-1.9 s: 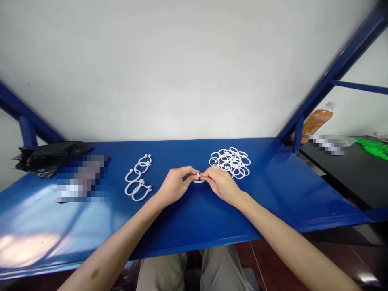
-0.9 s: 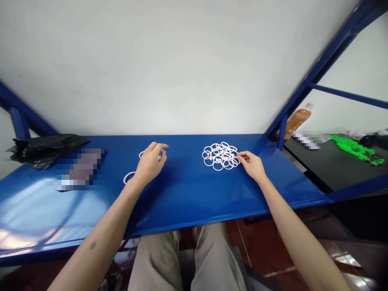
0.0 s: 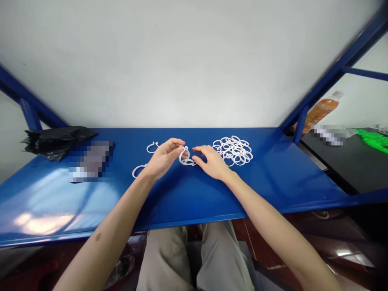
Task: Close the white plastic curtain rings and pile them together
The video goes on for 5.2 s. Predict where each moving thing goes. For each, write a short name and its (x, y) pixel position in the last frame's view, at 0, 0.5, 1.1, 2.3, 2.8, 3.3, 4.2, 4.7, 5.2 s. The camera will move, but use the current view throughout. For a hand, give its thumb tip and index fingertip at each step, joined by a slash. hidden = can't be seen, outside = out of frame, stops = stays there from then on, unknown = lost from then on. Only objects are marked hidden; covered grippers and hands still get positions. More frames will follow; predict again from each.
white plastic curtain ring: (188, 161) (192, 159) (196, 152) (193, 157) (196, 163) (197, 165) (237, 140) (250, 151) hidden
white plastic curtain ring: (184, 156) (184, 157) (187, 165) stops
left hand: (185, 148)/(183, 144) (187, 150)/(184, 147) (184, 152)/(186, 153) (194, 150)/(192, 153) (190, 157)/(194, 161) (191, 160)/(193, 165) (184, 154)/(184, 149) (179, 161)/(182, 152) (180, 157)/(180, 153)
right hand: (193, 157)/(191, 150) (196, 161)/(195, 154) (199, 155)/(200, 148) (196, 156)/(197, 155) (198, 162)/(195, 165) (201, 163)/(194, 166) (236, 138)/(232, 135) (249, 147)/(248, 147) (253, 149)/(250, 146)

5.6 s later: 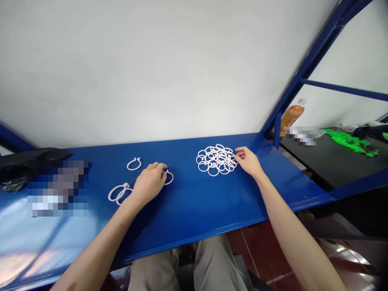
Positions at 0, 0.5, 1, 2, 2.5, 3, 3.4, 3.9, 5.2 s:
white plastic curtain ring: (167, 178) (171, 179) (170, 177) (171, 168) (177, 175) (178, 174) (178, 175) (200, 157) hidden
white plastic curtain ring: (133, 165) (133, 165) (133, 165) (133, 165) (133, 165) (133, 165) (133, 165) (133, 165) (179, 168)
left hand: (165, 171)/(166, 169) (170, 173)/(168, 169) (167, 172)/(167, 171) (171, 163)/(169, 162) (176, 170)/(174, 172) (178, 170)/(177, 169) (178, 170)/(177, 169) (164, 162)/(160, 157) (174, 163)/(178, 163)
right hand: (237, 157)/(235, 151) (238, 155)/(236, 150) (240, 153)/(239, 149) (177, 169)/(172, 160) (182, 174)/(176, 172) (182, 170)/(178, 169) (183, 170)/(179, 169) (205, 152)/(200, 149) (182, 173)/(182, 160)

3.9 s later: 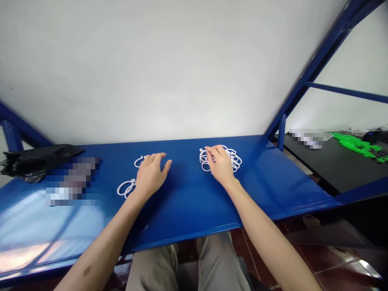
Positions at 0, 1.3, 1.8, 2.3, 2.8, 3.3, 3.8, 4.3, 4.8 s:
white plastic curtain ring: (140, 162) (183, 166) (186, 171) (188, 170) (238, 154) (237, 158) (242, 161) stops
white plastic curtain ring: (132, 191) (132, 191) (132, 191) (132, 191) (149, 181) (165, 171) (169, 177) (182, 171) (185, 171)
left hand: (169, 161)/(166, 155) (180, 161)/(183, 162) (185, 169)/(185, 170) (184, 168)/(187, 168) (158, 167)/(152, 167) (172, 169)/(174, 166) (168, 171)/(171, 170) (179, 168)/(177, 170) (182, 171)/(183, 167)
right hand: (209, 152)/(204, 148) (187, 172)/(187, 159) (189, 170)/(183, 170) (191, 166)/(185, 165) (241, 152)/(237, 152) (240, 154)/(237, 155) (199, 160)/(195, 160) (186, 171)/(186, 169) (188, 170)/(186, 172)

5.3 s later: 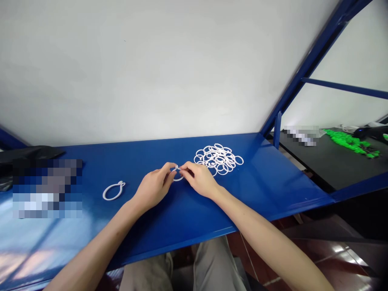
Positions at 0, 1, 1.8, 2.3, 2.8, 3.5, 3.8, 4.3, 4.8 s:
white plastic curtain ring: (177, 174) (176, 176) (176, 175) (228, 148) (227, 152) hidden hidden hidden hidden
white plastic curtain ring: (112, 192) (112, 192) (112, 192) hidden hidden (168, 179) (173, 172) (174, 178) (219, 150)
left hand: (175, 172)/(176, 167) (176, 173)/(175, 171) (177, 173)/(177, 174) (136, 165)/(139, 159) (137, 170)/(144, 164) (168, 172)/(170, 172) (175, 167)/(175, 165) (177, 173)/(176, 176) (173, 173)/(175, 166)
right hand: (180, 171)/(179, 173) (179, 172)/(177, 175) (180, 172)/(178, 174) (229, 146)/(226, 145) (228, 151)/(224, 149) (183, 170)/(182, 169) (179, 172)/(179, 169) (179, 177)/(177, 181) (221, 149)/(218, 147)

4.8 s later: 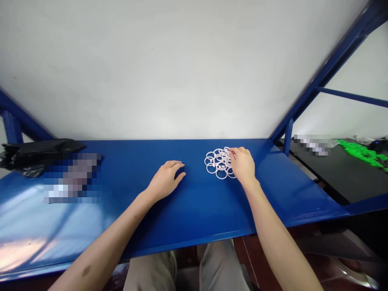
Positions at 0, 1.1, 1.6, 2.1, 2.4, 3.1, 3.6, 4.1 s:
right hand: (232, 152)/(228, 151) (216, 157)/(226, 149) (212, 161)/(222, 150) (208, 162)/(219, 151) (209, 160)/(220, 149) (215, 161)/(220, 153) (213, 160)/(220, 152) (200, 174)/(201, 171)

